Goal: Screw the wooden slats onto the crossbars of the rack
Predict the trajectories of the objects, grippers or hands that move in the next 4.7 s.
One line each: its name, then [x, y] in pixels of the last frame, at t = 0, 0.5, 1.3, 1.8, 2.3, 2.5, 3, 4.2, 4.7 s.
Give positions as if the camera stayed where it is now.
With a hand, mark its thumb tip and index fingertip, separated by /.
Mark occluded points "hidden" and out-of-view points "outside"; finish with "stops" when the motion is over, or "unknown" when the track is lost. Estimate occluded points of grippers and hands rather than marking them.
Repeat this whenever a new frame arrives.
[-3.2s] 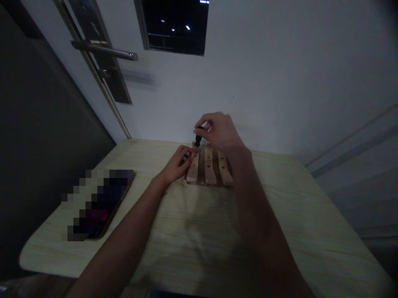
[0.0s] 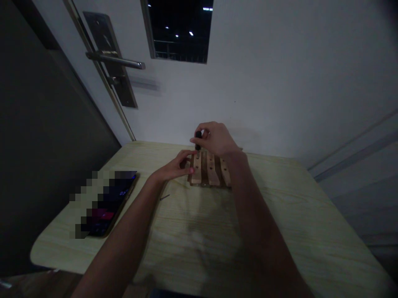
right hand: [192, 140]/[195, 139] [200, 139]/[187, 133] [202, 135]/[197, 134] [199, 139]/[194, 131] [198, 133]/[195, 129] [201, 133]/[194, 128] [195, 137]/[197, 135] [197, 134]/[192, 130] [197, 133]/[193, 130]

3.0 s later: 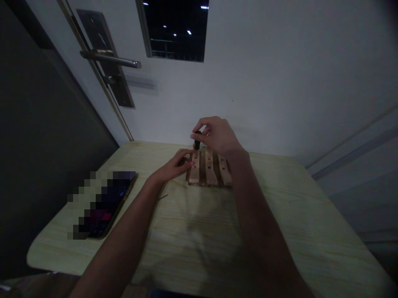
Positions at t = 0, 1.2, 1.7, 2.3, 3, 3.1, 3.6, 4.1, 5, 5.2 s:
right hand: [193, 136]/[195, 134] [194, 133]/[190, 129] [195, 133]/[191, 130] [192, 134]/[191, 132] [195, 137]/[193, 135] [193, 137]/[195, 136] [189, 136]/[192, 137] [201, 139]/[193, 134] [193, 136]/[195, 133] [194, 135]/[190, 129]

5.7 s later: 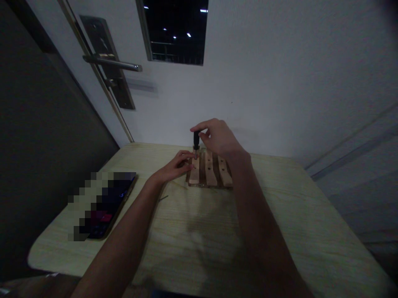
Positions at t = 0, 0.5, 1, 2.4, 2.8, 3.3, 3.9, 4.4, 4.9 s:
right hand: [203, 135]/[192, 131] [198, 135]/[199, 135] [191, 134]/[191, 135] [194, 137]/[191, 137] [194, 136]/[189, 137] [196, 138]/[188, 136] [193, 136]/[189, 129] [192, 138]/[193, 136] [191, 137]/[191, 136]

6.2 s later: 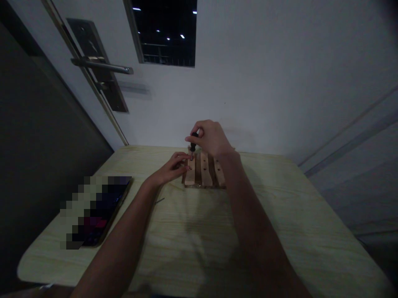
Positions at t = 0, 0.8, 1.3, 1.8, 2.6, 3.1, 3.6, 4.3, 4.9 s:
right hand: [187, 139]/[192, 137] [187, 138]/[185, 140] [185, 139]/[194, 141] [185, 134]/[190, 140] [191, 138]/[193, 138] [186, 139]/[187, 137] [196, 137]/[183, 132] [186, 140]/[191, 137] [192, 134]/[190, 134]

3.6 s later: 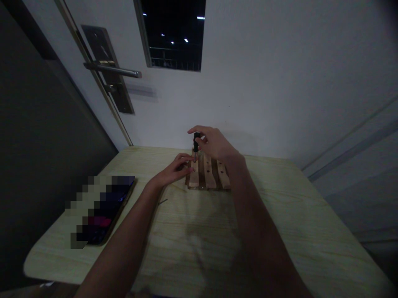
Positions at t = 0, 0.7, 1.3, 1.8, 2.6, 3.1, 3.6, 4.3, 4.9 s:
right hand: [200, 139]/[188, 134] [190, 142]/[195, 139] [197, 136]/[194, 136] [195, 138]/[196, 138] [191, 138]/[191, 135] [198, 138]/[190, 135] [189, 138]/[196, 138] [197, 138]/[188, 135] [196, 141]/[187, 138]

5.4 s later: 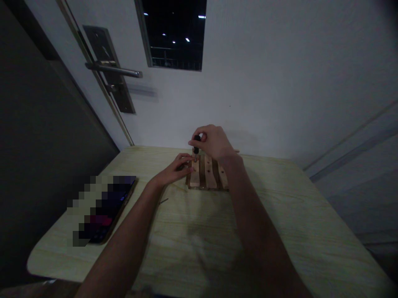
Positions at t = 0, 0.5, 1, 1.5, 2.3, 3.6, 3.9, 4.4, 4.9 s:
right hand: [190, 142]/[192, 142] [189, 141]/[188, 138] [197, 142]/[188, 142] [194, 141]/[191, 138] [188, 140]/[191, 140] [189, 140]/[197, 138] [190, 143]/[191, 138] [201, 140]/[188, 134] [190, 140]/[193, 138]

